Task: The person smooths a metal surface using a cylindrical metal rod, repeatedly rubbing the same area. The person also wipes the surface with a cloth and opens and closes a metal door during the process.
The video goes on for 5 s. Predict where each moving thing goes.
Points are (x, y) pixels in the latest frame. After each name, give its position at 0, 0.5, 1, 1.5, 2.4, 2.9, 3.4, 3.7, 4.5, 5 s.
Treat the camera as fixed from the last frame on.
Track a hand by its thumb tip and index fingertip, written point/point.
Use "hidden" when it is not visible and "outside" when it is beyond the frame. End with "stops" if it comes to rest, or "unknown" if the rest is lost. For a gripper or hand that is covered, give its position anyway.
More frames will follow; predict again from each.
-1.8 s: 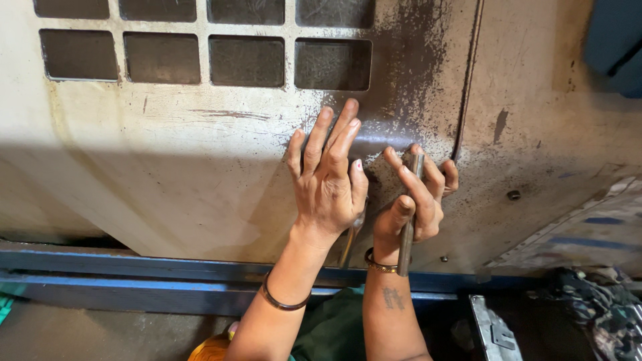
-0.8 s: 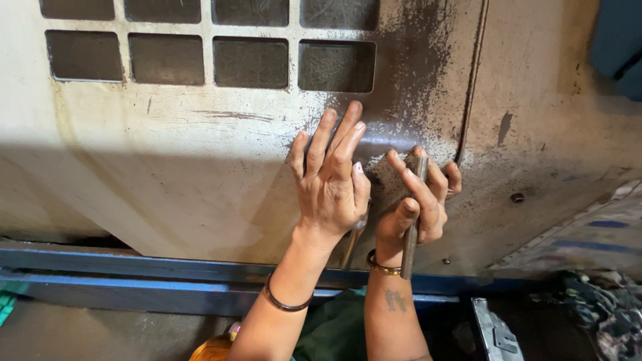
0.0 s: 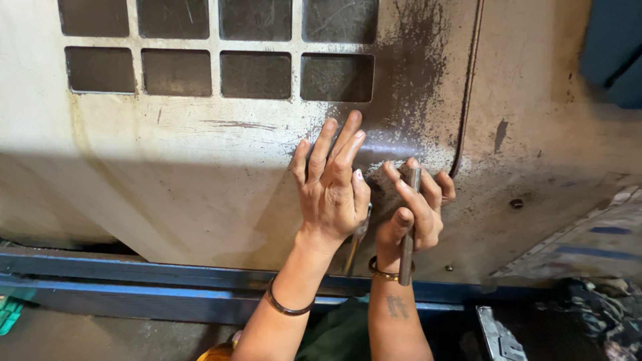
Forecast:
sliding metal machine door with window grid: (219, 140) (219, 140) (219, 140) (219, 140) (219, 140) (219, 140) (216, 144) (216, 142) (206, 139) (201, 140)
cylindrical steel rod: (409, 227) (411, 227) (409, 228) (408, 226) (407, 228) (407, 230) (422, 231) (463, 243) (476, 236) (443, 241)
left hand: (357, 169)/(360, 134) (357, 170)/(361, 136) (360, 177)/(363, 144) (375, 200)/(368, 164) (372, 203)/(367, 166) (378, 205)/(366, 168) (367, 213)/(368, 170) (363, 218)/(370, 174) (348, 214)/(365, 178) (349, 215)/(370, 177)
right hand: (409, 213)/(398, 183) (410, 213)/(398, 182) (408, 215)/(397, 183) (407, 214)/(397, 182) (406, 216)/(395, 186) (407, 219)/(394, 186) (419, 212)/(405, 176) (450, 210)/(437, 179) (449, 195)/(458, 200) (420, 201)/(435, 208)

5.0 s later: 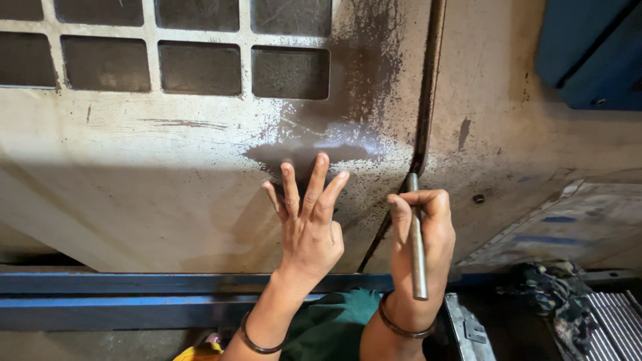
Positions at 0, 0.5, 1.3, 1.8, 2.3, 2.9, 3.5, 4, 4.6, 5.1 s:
sliding metal machine door with window grid: (162, 139) (155, 140) (159, 137) (162, 141) (171, 144) (158, 141) (129, 143) (118, 149) (119, 151) (133, 153)
cylindrical steel rod: (416, 237) (415, 229) (452, 214) (438, 220) (430, 230) (457, 213) (450, 207) (447, 212) (446, 215) (455, 216)
left hand: (324, 213)/(344, 175) (318, 214)/(343, 176) (318, 214)/(343, 176) (318, 213)/(343, 178) (329, 213)/(354, 181) (321, 211)/(346, 180) (299, 218)/(323, 184) (292, 221)/(315, 189) (294, 226)/(316, 195) (304, 227)/(326, 196)
right hand: (394, 197)/(408, 205) (394, 187)/(401, 192) (419, 179)/(445, 190) (402, 192)/(427, 195) (399, 204)/(424, 197) (454, 189)/(443, 189) (459, 188)/(438, 189) (457, 194)/(432, 191) (449, 194)/(429, 195) (460, 192)/(438, 194)

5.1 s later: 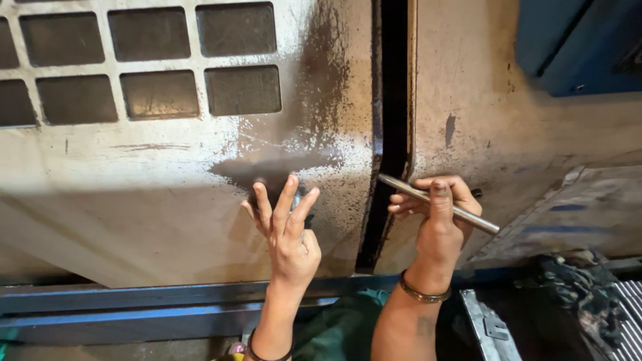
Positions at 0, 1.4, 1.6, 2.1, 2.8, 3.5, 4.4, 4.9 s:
sliding metal machine door with window grid: (132, 163) (145, 167) (150, 161) (112, 166) (27, 168) outside outside outside
cylindrical steel rod: (438, 204) (465, 201) (464, 202) (455, 202) (444, 215) (390, 273) (233, 118) (236, 103)
left hand: (299, 225)/(316, 193) (314, 218)/(330, 200) (314, 217)/(331, 199) (285, 226)/(301, 204) (217, 234)/(226, 209) (117, 252)/(116, 223) (100, 259)/(93, 237) (102, 255)/(96, 232)
right hand: (440, 180)/(422, 184) (491, 187)/(458, 191) (490, 187)/(458, 192) (475, 184)/(448, 189) (468, 199)/(438, 196) (429, 300)/(378, 240) (222, 108)/(213, 105) (268, 91)/(242, 93)

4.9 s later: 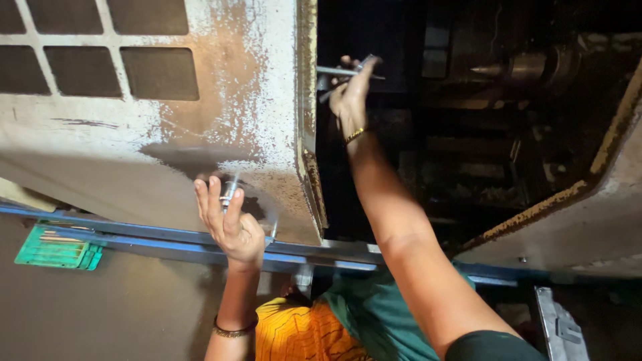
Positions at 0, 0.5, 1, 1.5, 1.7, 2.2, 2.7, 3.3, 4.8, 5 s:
sliding metal machine door with window grid: (70, 139) (77, 136) (76, 135) (84, 140) (85, 143) (90, 139) (87, 135) (92, 137) (219, 126) (287, 136)
cylindrical steel rod: (329, 94) (323, 86) (343, 77) hidden hidden hidden hidden hidden hidden outside
left hand: (233, 211)/(238, 191) (235, 210)/(240, 190) (238, 210)/(243, 191) (241, 212)/(248, 194) (241, 212)/(247, 195) (246, 207)/(253, 194) (244, 205)/(248, 192) (238, 206)/(245, 191) (362, 203)/(385, 187) (419, 212)/(446, 199)
right hand: (375, 59)/(346, 61) (356, 50)/(331, 65) (334, 76)/(345, 69) (295, 107)/(311, 89) (299, 107)/(312, 93) (300, 107)/(306, 100) (303, 109)/(302, 107) (320, 117)/(312, 118) outside outside

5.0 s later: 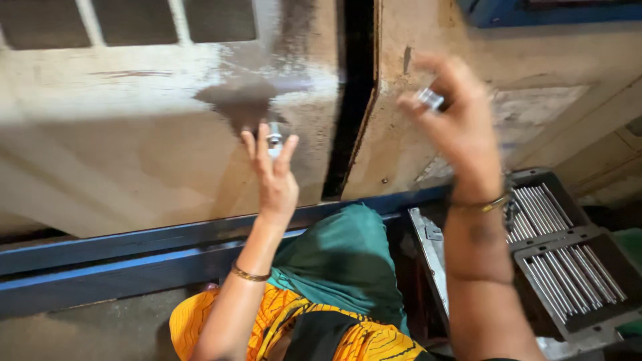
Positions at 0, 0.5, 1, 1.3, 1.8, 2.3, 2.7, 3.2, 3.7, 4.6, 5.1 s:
sliding metal machine door with window grid: (110, 94) (173, 93) (161, 84) stops
cylindrical steel rod: (430, 99) (393, 133) (363, 167) (348, 184) (353, 207) (347, 218) hidden hidden hidden hidden hidden
left hand: (282, 159)/(295, 140) (321, 164)/(342, 149) (316, 192)/(332, 174) (315, 217)/(330, 206) (344, 215)/(340, 202) (347, 214)/(338, 210) (343, 209)/(336, 210) (363, 219)/(368, 206) (445, 239)/(468, 218) (474, 233)/(484, 222) (474, 232)/(488, 219)
right hand: (410, 99)/(422, 70) (376, 125)/(389, 118) (508, 154)/(521, 141) (372, 200)/(352, 176) (346, 213)/(336, 197) (334, 219)/(327, 210) (337, 221)/(328, 207) (362, 216)/(357, 200) (471, 234)/(463, 212) (561, 217)/(556, 217) (522, 187)/(542, 182)

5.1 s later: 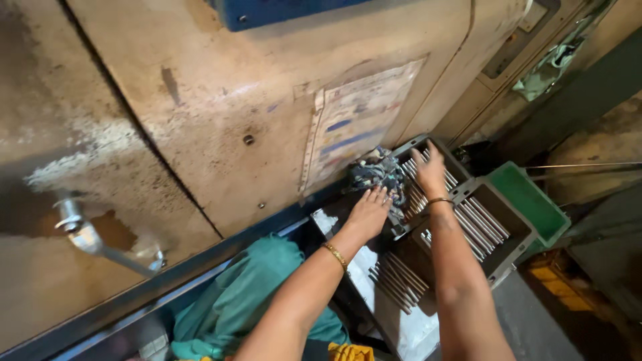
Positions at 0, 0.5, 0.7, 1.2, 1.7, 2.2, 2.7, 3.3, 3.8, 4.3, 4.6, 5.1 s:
dark patterned cloth rag: (379, 176) (354, 175) (370, 180) (284, 249) (273, 222) (298, 251) (292, 234) (297, 220) (315, 222) (353, 168) (357, 166) (351, 166)
left hand: (380, 211)/(390, 193) (327, 238)/(343, 231) (322, 235)/(332, 229) (291, 221)/(303, 213) (270, 209)/(287, 205) (293, 213)/(315, 211) (280, 205)/(301, 199) (286, 206)/(306, 210) (289, 213)/(302, 206) (302, 208)/(312, 206) (308, 213)/(318, 212) (327, 248)/(328, 246)
right hand: (413, 151)/(430, 141) (352, 170)/(371, 166) (389, 164)/(383, 167) (301, 226)/(294, 210) (267, 234)/(268, 220) (279, 244)/(312, 201) (260, 244)/(272, 208) (278, 241)/(295, 209) (332, 196)/(327, 197) (351, 171)/(366, 154) (338, 183)/(350, 166) (333, 176)/(351, 157)

